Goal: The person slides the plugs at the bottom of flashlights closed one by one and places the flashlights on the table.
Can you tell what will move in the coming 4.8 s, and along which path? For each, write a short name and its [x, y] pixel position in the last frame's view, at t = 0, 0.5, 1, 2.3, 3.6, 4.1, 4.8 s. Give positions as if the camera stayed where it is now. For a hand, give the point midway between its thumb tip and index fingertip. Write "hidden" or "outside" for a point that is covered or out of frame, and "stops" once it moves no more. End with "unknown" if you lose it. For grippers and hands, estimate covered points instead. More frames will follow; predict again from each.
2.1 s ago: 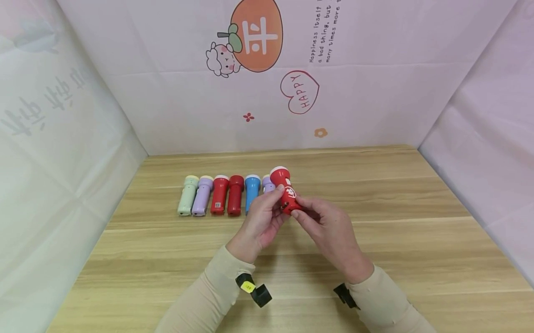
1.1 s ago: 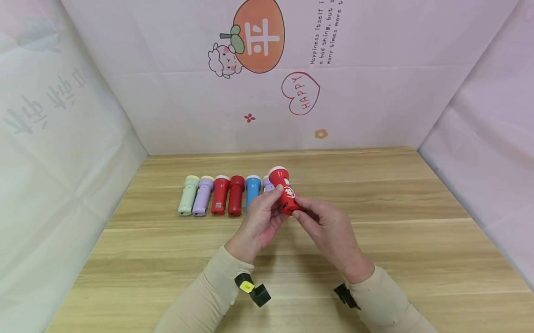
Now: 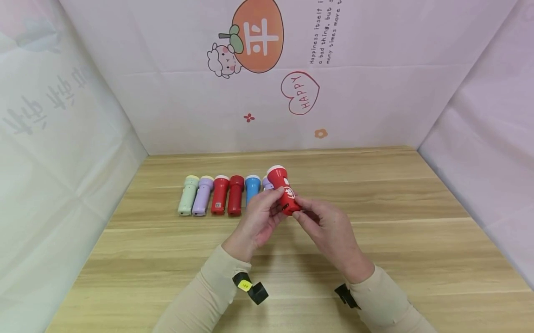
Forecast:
left hand: [291, 189] [293, 188] [292, 181] [299, 196] [299, 191] [301, 198] [296, 201]
right hand: [298, 209] [299, 208] [311, 204] [324, 203] [324, 210] stops

